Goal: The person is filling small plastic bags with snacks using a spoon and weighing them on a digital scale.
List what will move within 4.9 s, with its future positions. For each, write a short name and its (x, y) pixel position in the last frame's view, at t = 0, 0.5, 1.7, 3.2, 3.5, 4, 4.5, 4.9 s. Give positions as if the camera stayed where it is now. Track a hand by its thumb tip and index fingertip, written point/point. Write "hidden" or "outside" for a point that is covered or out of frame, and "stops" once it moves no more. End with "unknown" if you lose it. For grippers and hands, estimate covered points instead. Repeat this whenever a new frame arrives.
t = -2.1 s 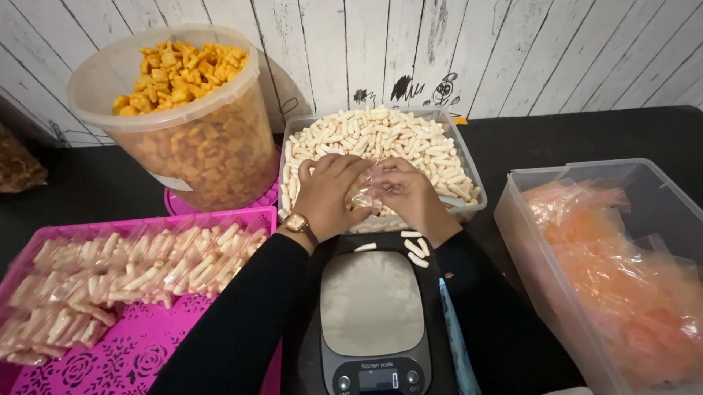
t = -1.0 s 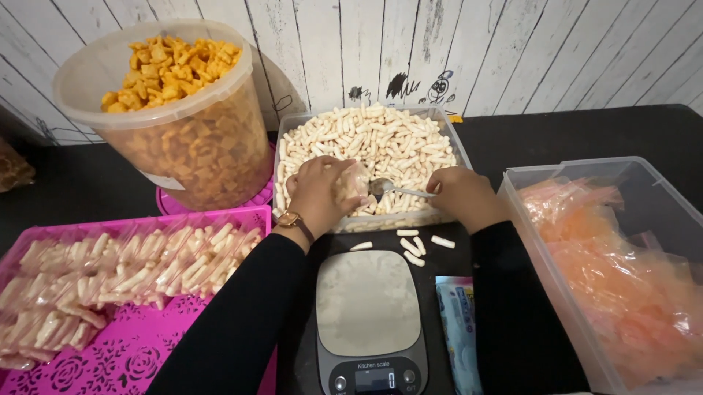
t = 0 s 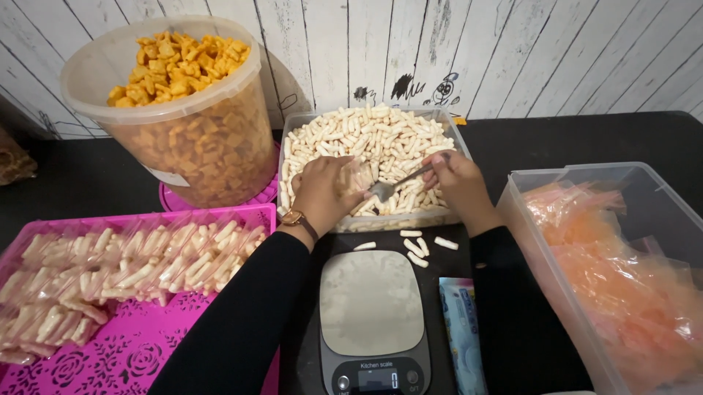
small clear plastic snack bag: (354, 179) (351, 173) (344, 170) (342, 170) (355, 179) (363, 187) (351, 181) (354, 181)
metal spoon: (408, 178) (411, 181) (397, 140) (417, 169) (426, 154) (392, 161) (393, 159) (381, 167)
left hand: (365, 197)/(351, 159) (363, 190)/(347, 157) (356, 180)/(338, 158) (363, 185)/(336, 151) (368, 198)/(349, 160) (378, 208)/(360, 165) (374, 190)/(358, 160) (376, 192)/(357, 164)
right hand: (436, 156)/(423, 164) (434, 161)/(421, 170) (437, 134)/(424, 131) (452, 153)/(439, 158) (476, 135)/(461, 141) (411, 146)/(400, 150) (423, 144)/(412, 151) (396, 159)/(386, 166)

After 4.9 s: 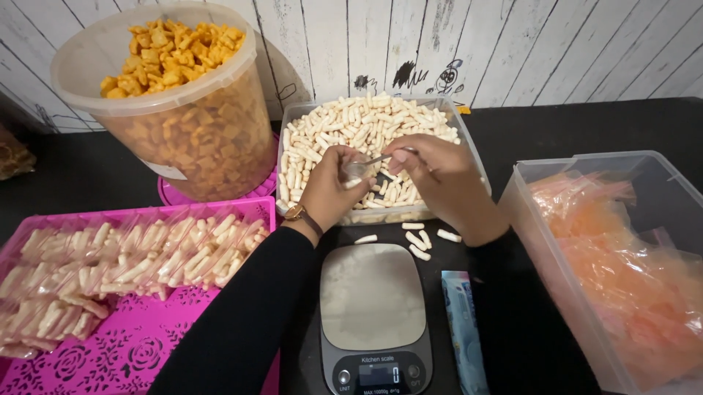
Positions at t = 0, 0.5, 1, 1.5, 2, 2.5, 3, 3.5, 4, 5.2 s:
small clear plastic snack bag: (354, 173) (355, 180) (363, 185) (352, 180) (351, 176) (350, 173) (352, 171) (363, 184) (360, 184) (345, 174)
metal spoon: (380, 159) (407, 153) (406, 154) (392, 151) (373, 161) (386, 145) (406, 167) (397, 171) (402, 162) (401, 179)
left hand: (376, 184)/(357, 156) (372, 189)/(357, 165) (382, 208)/(358, 158) (377, 188)/(349, 165) (376, 186)/(349, 158) (376, 192)/(351, 155) (356, 194)/(342, 149) (370, 202)/(358, 166) (363, 201)/(357, 176) (362, 188)/(344, 155)
right hand: (396, 151)/(385, 158) (446, 132)/(434, 138) (451, 125)/(439, 136) (431, 134)/(418, 141) (392, 153)/(380, 165) (424, 134)/(413, 140) (438, 148)/(426, 155) (416, 149)/(406, 156) (435, 138)/(421, 146) (421, 161)/(412, 169)

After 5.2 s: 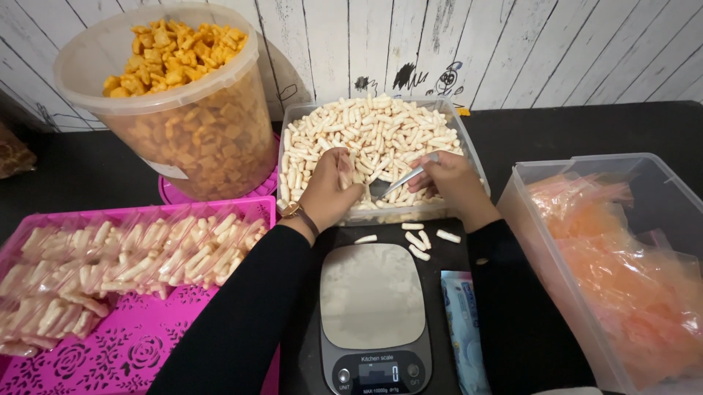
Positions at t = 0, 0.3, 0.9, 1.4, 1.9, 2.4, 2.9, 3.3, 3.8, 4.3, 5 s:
small clear plastic snack bag: (348, 173) (350, 176) (355, 177) (365, 184) (354, 175) (353, 177) (354, 174) (332, 162) (332, 162) (336, 165) (338, 167)
metal spoon: (403, 179) (411, 174) (428, 151) (407, 158) (389, 150) (374, 156) (409, 140) (403, 167) (398, 178) (418, 164) (406, 177)
left hand: (364, 186)/(346, 154) (377, 187)/(353, 163) (379, 196)/(353, 168) (385, 209)/(366, 170) (375, 186)/(349, 160) (379, 187)/(353, 157) (375, 187)/(354, 166) (353, 159)/(326, 144) (361, 164)/(327, 141) (369, 178)/(332, 144) (371, 180)/(338, 149)
right hand: (424, 160)/(414, 169) (436, 155)/(424, 163) (482, 125)/(467, 133) (435, 132)/(428, 145) (412, 141)/(403, 150) (396, 156)/(383, 158) (442, 125)/(429, 136) (432, 147)/(421, 153) (418, 164)/(408, 168) (455, 141)/(444, 147) (431, 155)/(420, 165)

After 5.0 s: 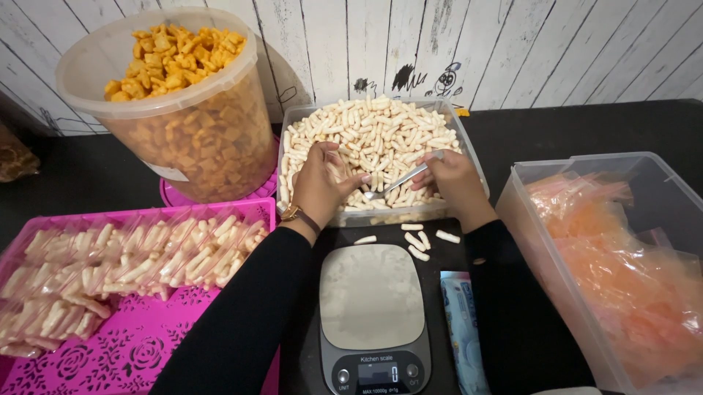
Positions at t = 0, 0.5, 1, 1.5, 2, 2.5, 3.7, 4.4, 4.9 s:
small clear plastic snack bag: (337, 168) (339, 169) (347, 171) (347, 170) (346, 170) (345, 171) (353, 179) (356, 181) (344, 169)
metal spoon: (404, 178) (417, 165) (421, 141) (403, 143) (400, 141) (389, 147) (385, 158) (379, 165) (404, 142)
left hand: (369, 181)/(336, 151) (369, 184)/(338, 152) (376, 185)/(347, 158) (372, 176)/(345, 158) (374, 180)/(339, 155) (374, 181)/(343, 152) (364, 195)/(364, 155) (366, 196)/(357, 151) (359, 176)/(340, 139)
right hand: (429, 155)/(419, 165) (448, 146)/(437, 153) (465, 121)/(454, 132) (447, 123)/(439, 134) (427, 131)/(422, 136) (416, 133)/(408, 140) (410, 145)/(397, 154) (395, 153)/(387, 162) (447, 124)/(430, 132)

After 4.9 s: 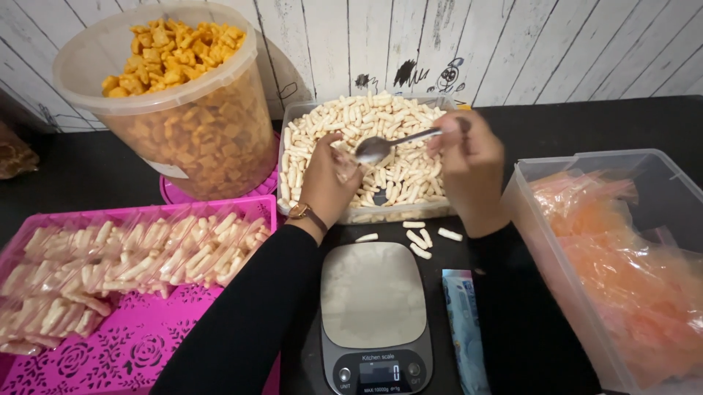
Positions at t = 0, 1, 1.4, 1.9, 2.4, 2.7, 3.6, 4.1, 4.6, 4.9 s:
small clear plastic snack bag: (345, 167) (350, 168) (357, 173) (360, 175) (356, 175) (354, 174) (353, 175) (353, 175) (354, 173) (344, 167)
metal spoon: (406, 139) (425, 150) (408, 148) (396, 149) (390, 147) (392, 153) (389, 150) (401, 145) (407, 150) (413, 148)
left hand: (360, 174)/(341, 136) (366, 186)/(343, 147) (369, 192)/(354, 153) (366, 191)/(358, 151) (367, 186)/(355, 148) (369, 184)/(351, 147) (361, 185)/(350, 158) (357, 185)/(349, 157) (356, 185)/(350, 157) (347, 174)/(342, 145)
right hand: (450, 121)/(433, 129) (467, 137)/(455, 139) (448, 127)/(438, 136) (418, 134)/(411, 141) (412, 138)/(403, 141) (422, 136)/(411, 144) (412, 142)/(406, 146) (428, 143)/(420, 146) (432, 144)/(422, 150) (430, 143)/(427, 145)

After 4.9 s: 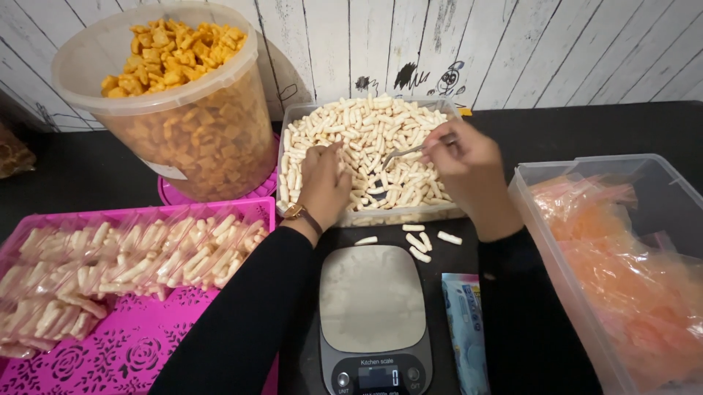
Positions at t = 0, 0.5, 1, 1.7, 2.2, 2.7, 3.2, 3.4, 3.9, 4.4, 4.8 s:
small clear plastic snack bag: (344, 169) (351, 167) (379, 176) (384, 177) (378, 188) (377, 190) (375, 192) (368, 222) (370, 294) (373, 301) (373, 301)
metal spoon: (413, 150) (400, 197) hidden hidden hidden hidden hidden hidden (417, 204) stops
left hand: (347, 176)/(342, 146) (355, 166)/(355, 147) (383, 200)/(374, 168) (380, 175)/(373, 158) (378, 181)/(377, 172) (372, 179)/(374, 173) (370, 171)/(370, 165) (365, 196)/(366, 190) (352, 263)/(364, 260) (338, 267)/(343, 255) (326, 271)/(329, 259)
right hand: (431, 145)/(427, 147) (419, 189)/(422, 197) (397, 164)/(397, 161) (396, 169)/(396, 163) (388, 183)/(385, 176) (391, 183)/(388, 177) (391, 180)/(388, 175) (387, 205)/(384, 198) (396, 271)/(384, 263) (416, 267)/(404, 254) (447, 261)/(436, 245)

